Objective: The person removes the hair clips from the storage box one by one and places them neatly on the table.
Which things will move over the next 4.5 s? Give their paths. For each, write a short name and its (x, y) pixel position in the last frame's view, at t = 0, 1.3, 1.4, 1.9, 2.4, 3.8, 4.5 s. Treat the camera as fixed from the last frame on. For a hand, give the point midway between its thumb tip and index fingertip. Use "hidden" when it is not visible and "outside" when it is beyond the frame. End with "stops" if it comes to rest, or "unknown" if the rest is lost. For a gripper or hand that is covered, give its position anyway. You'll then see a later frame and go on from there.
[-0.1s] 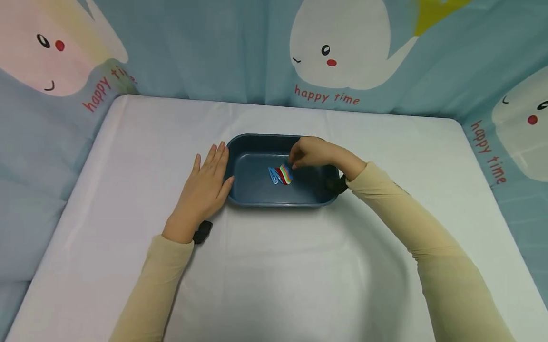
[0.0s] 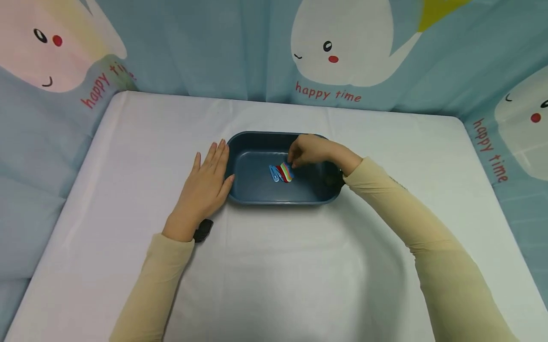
blue hair clip: (289, 170) (291, 169) (291, 169) (294, 169) (297, 163) (352, 149) (344, 161)
right hand: (286, 165) (285, 168) (285, 168) (287, 167) (292, 160) (349, 149) (340, 160)

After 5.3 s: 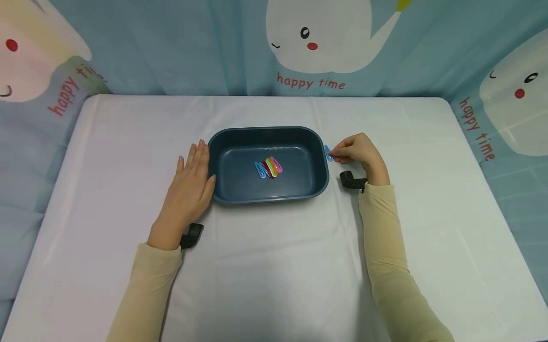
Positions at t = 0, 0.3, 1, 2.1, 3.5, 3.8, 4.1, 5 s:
right hand: (328, 153) (329, 153) (330, 154) (334, 147) (293, 147) (281, 148) (274, 150) (271, 163)

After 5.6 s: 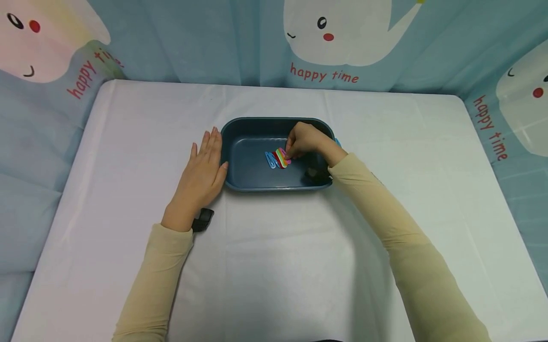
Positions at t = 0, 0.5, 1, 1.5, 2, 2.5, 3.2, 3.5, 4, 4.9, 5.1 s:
pink hair clip: (286, 157) (286, 157) (288, 157) (290, 157) (289, 155) (290, 152) (301, 143) (308, 139) (324, 137) (336, 138) (337, 139)
right hand: (282, 155) (282, 155) (281, 156) (283, 156) (283, 155) (284, 151) (297, 142) (305, 139) (321, 139) (334, 139) (335, 140)

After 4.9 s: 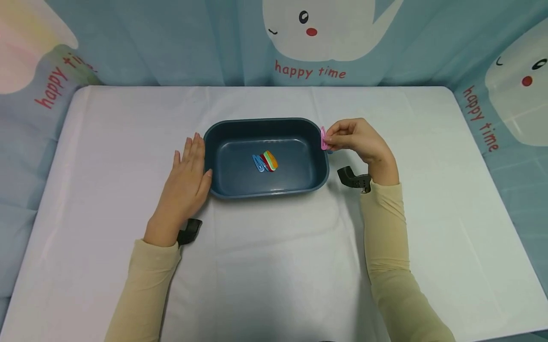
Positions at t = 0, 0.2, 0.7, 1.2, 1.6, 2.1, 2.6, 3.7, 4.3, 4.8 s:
pink hair clip: (324, 139) (325, 139) (327, 140) (332, 138) (334, 139) (334, 143) stops
right hand: (321, 140) (323, 140) (324, 139) (328, 137) (332, 137) (332, 142) (330, 142) (332, 142) stops

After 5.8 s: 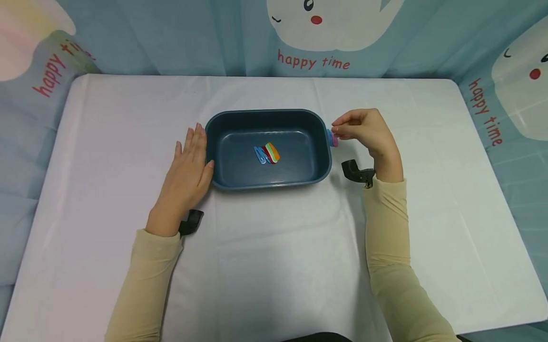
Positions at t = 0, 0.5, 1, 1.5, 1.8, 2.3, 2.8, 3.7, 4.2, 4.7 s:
right hand: (330, 126) (312, 130) (285, 131) (271, 132) (269, 138) (270, 146) stops

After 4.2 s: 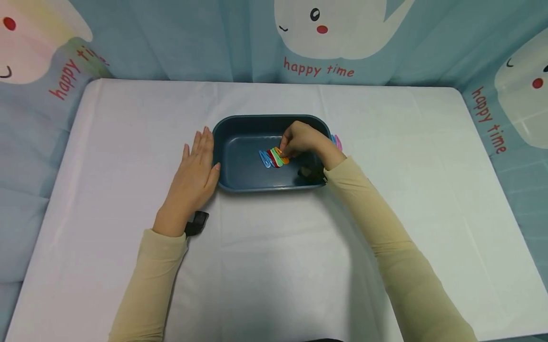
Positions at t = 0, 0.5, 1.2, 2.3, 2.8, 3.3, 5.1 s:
orange hair clip: (283, 156) (283, 154) (292, 140) (321, 136) (328, 137) (332, 135) (340, 143)
right hand: (276, 152) (277, 150) (287, 136) (320, 134) (326, 134) (330, 133) (340, 138)

